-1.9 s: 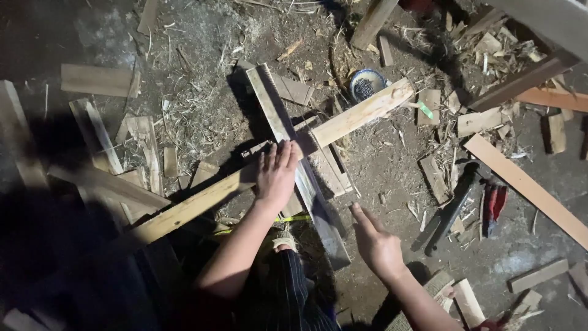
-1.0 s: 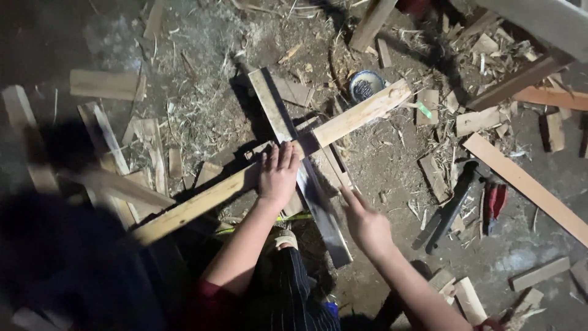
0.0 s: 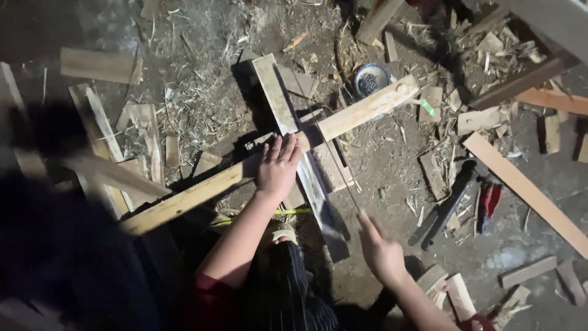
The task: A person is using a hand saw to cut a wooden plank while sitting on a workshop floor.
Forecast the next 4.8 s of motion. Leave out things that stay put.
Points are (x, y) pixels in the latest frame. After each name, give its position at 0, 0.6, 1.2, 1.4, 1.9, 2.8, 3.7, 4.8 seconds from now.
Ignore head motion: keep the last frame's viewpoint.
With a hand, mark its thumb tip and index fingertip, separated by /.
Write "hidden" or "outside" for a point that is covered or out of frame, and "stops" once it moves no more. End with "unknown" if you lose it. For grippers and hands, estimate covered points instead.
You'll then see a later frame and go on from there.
hand saw: (344, 180) (340, 175) (322, 132) (336, 168) (337, 168) (330, 152) (327, 146) (359, 174)
right hand: (362, 231)/(364, 210) (356, 223)/(352, 200) (339, 181)/(336, 165) (351, 217)/(348, 195) (351, 217)/(345, 194) (341, 199)/(339, 176) (343, 192)/(341, 171) (382, 231)/(381, 206)

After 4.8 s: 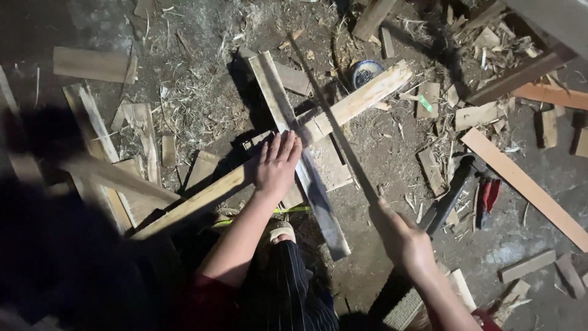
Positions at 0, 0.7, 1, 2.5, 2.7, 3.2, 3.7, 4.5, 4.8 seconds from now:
hand saw: (357, 169) (343, 159) (342, 160) (337, 160) (344, 183) (342, 175) (342, 184) (349, 183) (352, 184)
left hand: (293, 161)/(299, 139) (290, 159)/(298, 141) (261, 176)/(241, 156) (293, 159)/(304, 146) (294, 157)/(303, 145) (299, 163)/(304, 146) (299, 163)/(304, 146) (295, 169)/(299, 144) (297, 166)/(300, 143)
right hand: (381, 226)/(380, 201) (364, 209)/(358, 185) (363, 209)/(357, 183) (351, 214)/(346, 188) (360, 239)/(355, 214) (358, 224)/(356, 203) (359, 240)/(360, 213) (370, 230)/(369, 211) (380, 234)/(376, 216)

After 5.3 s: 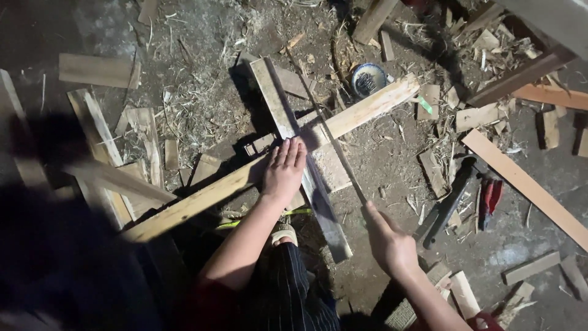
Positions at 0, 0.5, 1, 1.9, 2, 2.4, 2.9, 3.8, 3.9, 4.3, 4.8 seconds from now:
hand saw: (349, 172) (335, 153) (332, 148) (324, 136) (333, 155) (325, 137) (325, 141) (339, 176) (330, 154) (342, 175) (342, 176)
right hand: (373, 222)/(370, 200) (353, 202)/(348, 177) (350, 200)/(344, 175) (344, 191)/(341, 164) (350, 197)/(346, 177) (344, 182)/(341, 159) (341, 193)/(337, 168) (357, 229)/(358, 204) (349, 199)/(347, 176) (360, 223)/(358, 202) (360, 228)/(360, 204)

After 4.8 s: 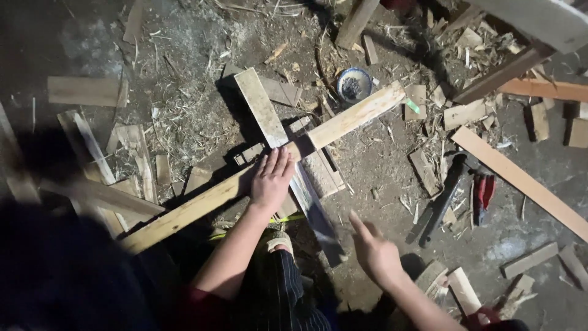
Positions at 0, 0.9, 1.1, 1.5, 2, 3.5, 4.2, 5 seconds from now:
hand saw: (335, 182) (334, 182) (329, 172) (337, 190) (336, 179) (427, 203) (427, 202) (419, 199)
long pale wooden plank: (249, 177) (246, 176) (248, 175) (249, 175) (247, 179) (259, 182) (257, 191) (254, 186)
left hand: (290, 171)/(294, 156) (285, 165)/(293, 153) (285, 166)/(292, 155) (286, 174)/(293, 153) (281, 166)/(288, 154) (242, 205)/(233, 200) (226, 213)/(223, 220) (228, 215)/(224, 207)
right hand: (356, 234)/(354, 210) (352, 232)/(345, 209) (341, 217)/(337, 192) (356, 236)/(355, 215) (359, 232)/(356, 210) (410, 246)/(429, 234) (409, 253)/(429, 238) (399, 246)/(413, 240)

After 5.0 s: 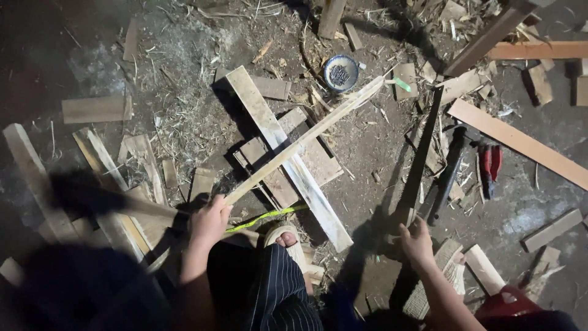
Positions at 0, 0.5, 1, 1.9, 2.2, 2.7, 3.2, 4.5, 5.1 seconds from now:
hand saw: (415, 175) (413, 177) (408, 179) (412, 155) (413, 152) (399, 152) (392, 151) (340, 169) (327, 168)
long pale wooden plank: (252, 180) (249, 183) (247, 186) (246, 178) (247, 181) (256, 186) (254, 198) (252, 178) (250, 174)
left hand: (230, 210)/(225, 203) (231, 207)/(223, 197) (224, 217)/(208, 206) (211, 213)/(195, 207) (210, 220)/(202, 218) (210, 226)/(206, 226) (218, 232)/(209, 229) (231, 206)/(224, 182) (276, 177)/(272, 157)
right hand: (400, 224)/(415, 217) (396, 227)/(412, 221) (404, 223)/(400, 218) (402, 219)/(403, 213) (403, 216)/(404, 210) (398, 218)/(403, 210) (395, 218)/(401, 210) (369, 221)/(377, 207) (357, 216)/(364, 199)

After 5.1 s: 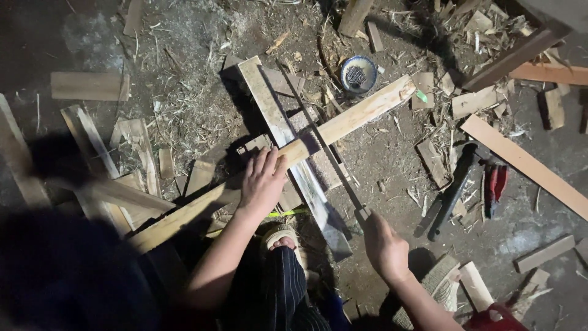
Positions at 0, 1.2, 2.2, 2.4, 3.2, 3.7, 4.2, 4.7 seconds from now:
hand saw: (340, 173) (340, 177) (336, 173) (321, 144) (329, 157) (328, 150) (322, 142) (325, 145)
left hand: (285, 177)/(283, 156) (287, 171)/(292, 154) (283, 168)/(291, 156) (283, 165)/(291, 155) (284, 174)/(293, 154) (284, 166)/(292, 156) stops
right hand: (368, 227)/(377, 210) (363, 223)/(364, 203) (361, 218)/(358, 194) (342, 193)/(337, 167) (349, 200)/(349, 179) (347, 200)/(343, 173) (338, 188)/(335, 165) (344, 191)/(340, 169)

